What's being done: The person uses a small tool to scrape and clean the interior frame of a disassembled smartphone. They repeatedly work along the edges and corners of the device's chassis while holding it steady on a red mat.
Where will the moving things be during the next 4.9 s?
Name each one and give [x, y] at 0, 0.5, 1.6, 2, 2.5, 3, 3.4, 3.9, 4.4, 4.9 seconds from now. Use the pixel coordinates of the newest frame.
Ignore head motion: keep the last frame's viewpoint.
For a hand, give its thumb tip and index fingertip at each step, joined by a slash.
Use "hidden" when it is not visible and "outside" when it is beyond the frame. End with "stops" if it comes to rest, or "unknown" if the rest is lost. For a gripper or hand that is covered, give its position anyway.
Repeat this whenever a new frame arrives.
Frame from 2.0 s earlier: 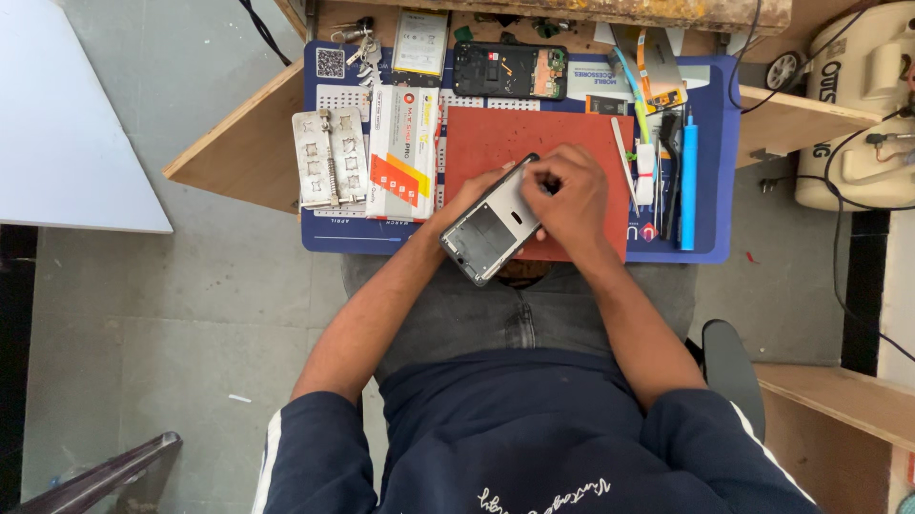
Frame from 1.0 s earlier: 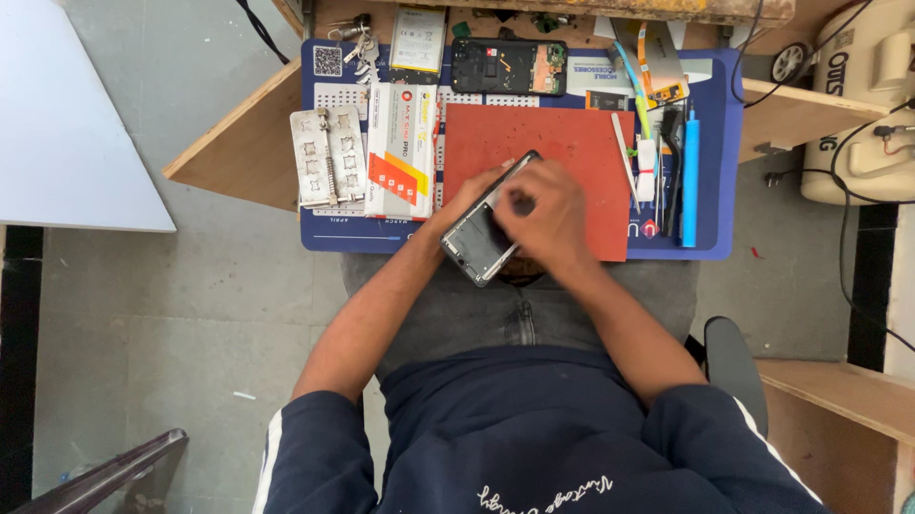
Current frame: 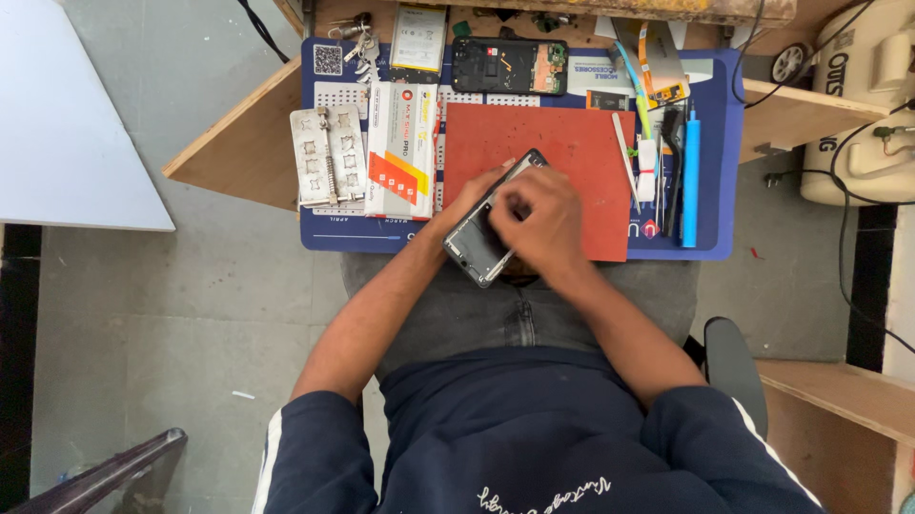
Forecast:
small metal scraping blade: [518, 174] [532, 157] hidden hidden hidden [494, 190] [497, 186] [490, 196] stops
left hand: [510, 160]/[546, 181] [509, 157]/[543, 185] [505, 153]/[550, 170] [502, 153]/[538, 152] [497, 150]/[543, 165] [500, 158]/[527, 180] [507, 166]/[529, 184] [514, 184]/[534, 183] [509, 172]/[530, 184] [511, 164]/[541, 183]
right hand: [498, 197]/[504, 197] [530, 168]/[530, 160] [476, 230]/[471, 218] [515, 178]/[515, 170] [493, 204]/[489, 193] [506, 193]/[505, 186] [504, 193]/[505, 187] [513, 198]/[501, 194] [516, 198]/[507, 196] [498, 201]/[502, 204]

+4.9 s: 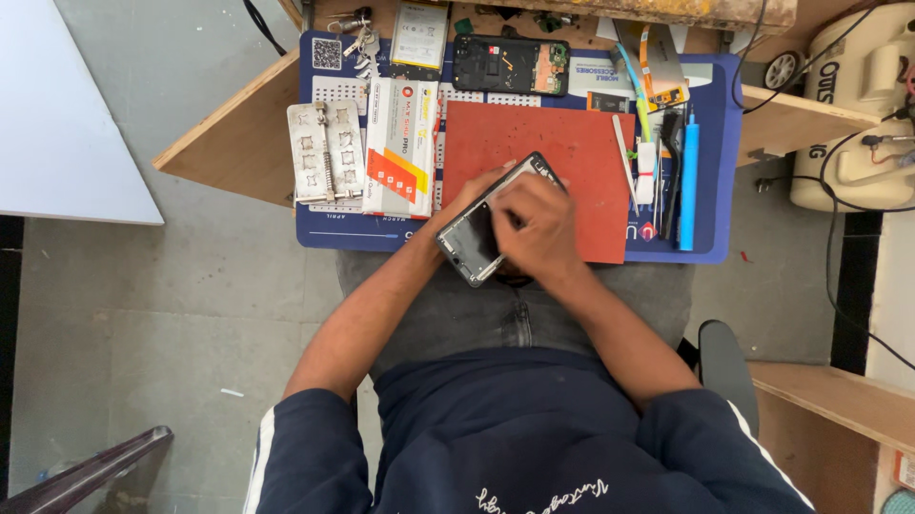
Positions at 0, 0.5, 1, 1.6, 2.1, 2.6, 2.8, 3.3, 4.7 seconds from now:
small metal scraping blade: [489, 201] [482, 207] [492, 199] [546, 145] [534, 159] [533, 161] [522, 168] hidden hidden
left hand: [508, 164]/[538, 184] [509, 165]/[536, 183] [508, 162]/[527, 186] [512, 158]/[557, 187] [510, 159]/[553, 188] [509, 159]/[551, 189] [508, 158]/[546, 188] [508, 160]/[544, 192] [505, 162]/[530, 185]
right hand: [495, 201]/[500, 204] [494, 207]/[497, 210] [504, 194]/[508, 197] [551, 149]/[556, 134] [539, 160]/[539, 149] [537, 160]/[539, 156] [530, 167]/[532, 163] [529, 166]/[533, 162] [503, 191]/[510, 191]

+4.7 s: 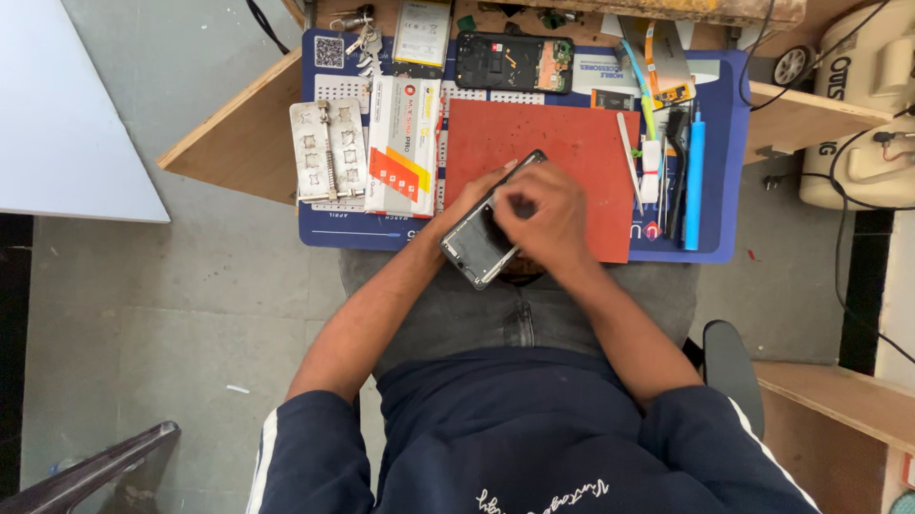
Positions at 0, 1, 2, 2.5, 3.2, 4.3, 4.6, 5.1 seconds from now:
smartphone chassis with silver and black plate: [499, 220] [503, 202] [503, 208] [506, 209] [507, 210] [513, 203] [508, 206] [508, 216]
small metal scraping blade: hidden hidden hidden [470, 212] [473, 210] hidden hidden [545, 150]
left hand: [509, 159]/[533, 183] [504, 150]/[556, 171] [504, 151]/[550, 166] [508, 152]/[539, 167] [508, 157]/[531, 176] [513, 155]/[564, 172] [510, 154]/[555, 171] [511, 153]/[557, 180]
right hand: [507, 189]/[513, 189] [472, 236]/[471, 225] [491, 241]/[482, 236] [479, 215]/[480, 207] [480, 213]/[480, 204] [458, 248]/[458, 243] [483, 249]/[480, 243] [546, 152]/[550, 145]

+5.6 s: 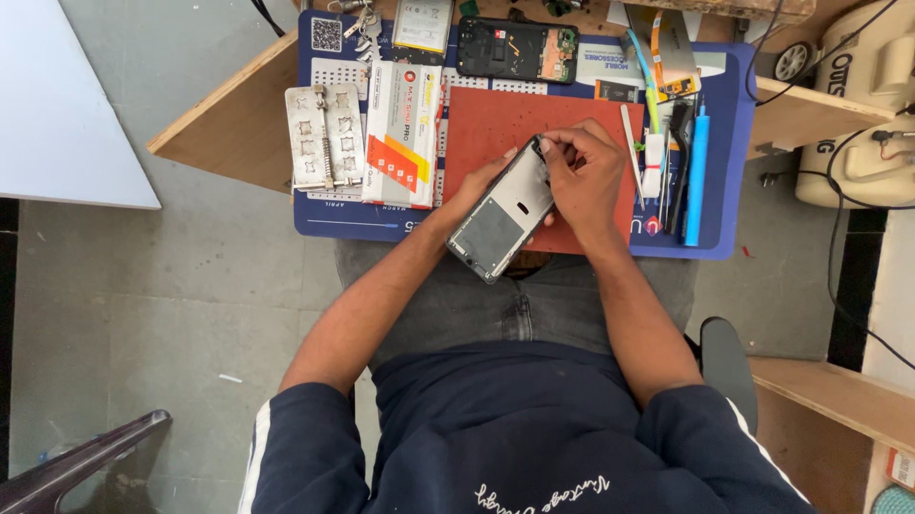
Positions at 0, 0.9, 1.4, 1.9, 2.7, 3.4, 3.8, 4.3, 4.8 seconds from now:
smartphone chassis with silver and black plate: [506, 208] [506, 211] [508, 210] [506, 211] [505, 207] [507, 205] [500, 205] [502, 200] [521, 186]
small metal scraping blade: [542, 143] [533, 155] hidden hidden hidden hidden hidden hidden [578, 134]
left hand: [510, 145]/[552, 177] [511, 150]/[550, 178] [511, 151]/[549, 180] [515, 151]/[548, 176] [511, 153]/[539, 181] [511, 150]/[560, 170] [508, 145]/[543, 146] [499, 140]/[553, 149] [479, 144]/[522, 138]
right hand: [544, 142]/[547, 136] [542, 152]/[542, 148] [550, 144]/[549, 140] [540, 153]/[541, 149] [539, 152]/[541, 149] [486, 207]/[487, 204] [520, 161]/[523, 157] [486, 193]/[490, 188] [573, 130]/[565, 121]

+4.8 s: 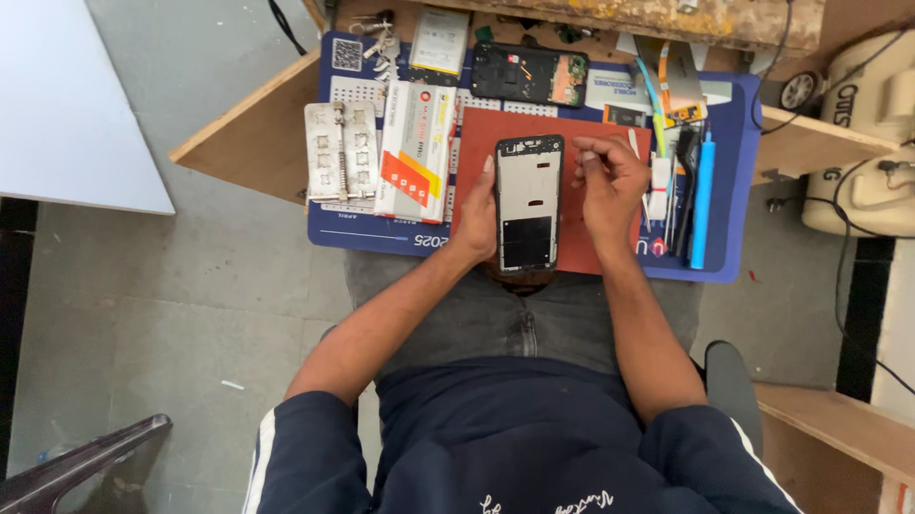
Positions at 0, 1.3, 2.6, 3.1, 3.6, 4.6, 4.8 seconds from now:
left hand: [488, 162]/[531, 158] [489, 167]/[497, 151] [497, 164]/[492, 166] [492, 172]/[485, 176] [493, 155]/[489, 149] [540, 190]/[543, 179] [540, 187]/[543, 180]
right hand: [581, 151]/[574, 143] [539, 171]/[541, 167] [537, 174]/[537, 166] [531, 182]/[532, 168] [542, 178]/[542, 164] [515, 168]/[514, 158] [515, 170]/[513, 160]

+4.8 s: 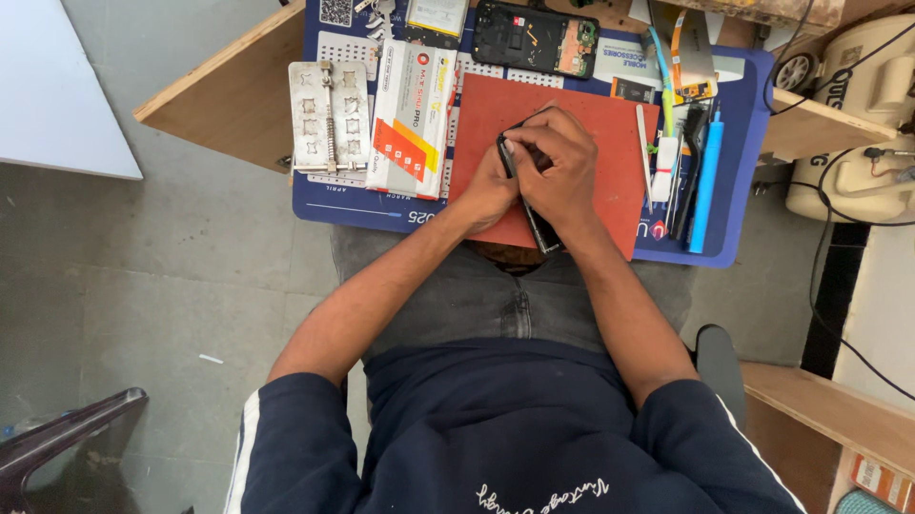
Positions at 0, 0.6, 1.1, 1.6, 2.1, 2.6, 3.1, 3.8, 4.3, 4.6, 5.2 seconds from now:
left hand: [535, 163]/[538, 156] [539, 162]/[537, 115] [544, 165]/[539, 104] [545, 168]/[538, 105] [543, 169]/[539, 109] [541, 158]/[540, 107] [539, 161]/[536, 106] [540, 178]/[539, 114] [534, 173]/[536, 139] stops
right hand: [512, 144]/[511, 134] [503, 148]/[506, 141] [506, 147]/[509, 139] [509, 139]/[513, 134] [510, 138]/[514, 135] [505, 143]/[509, 139] [505, 141]/[509, 137] [532, 129]/[531, 111] [513, 135]/[507, 125] stops

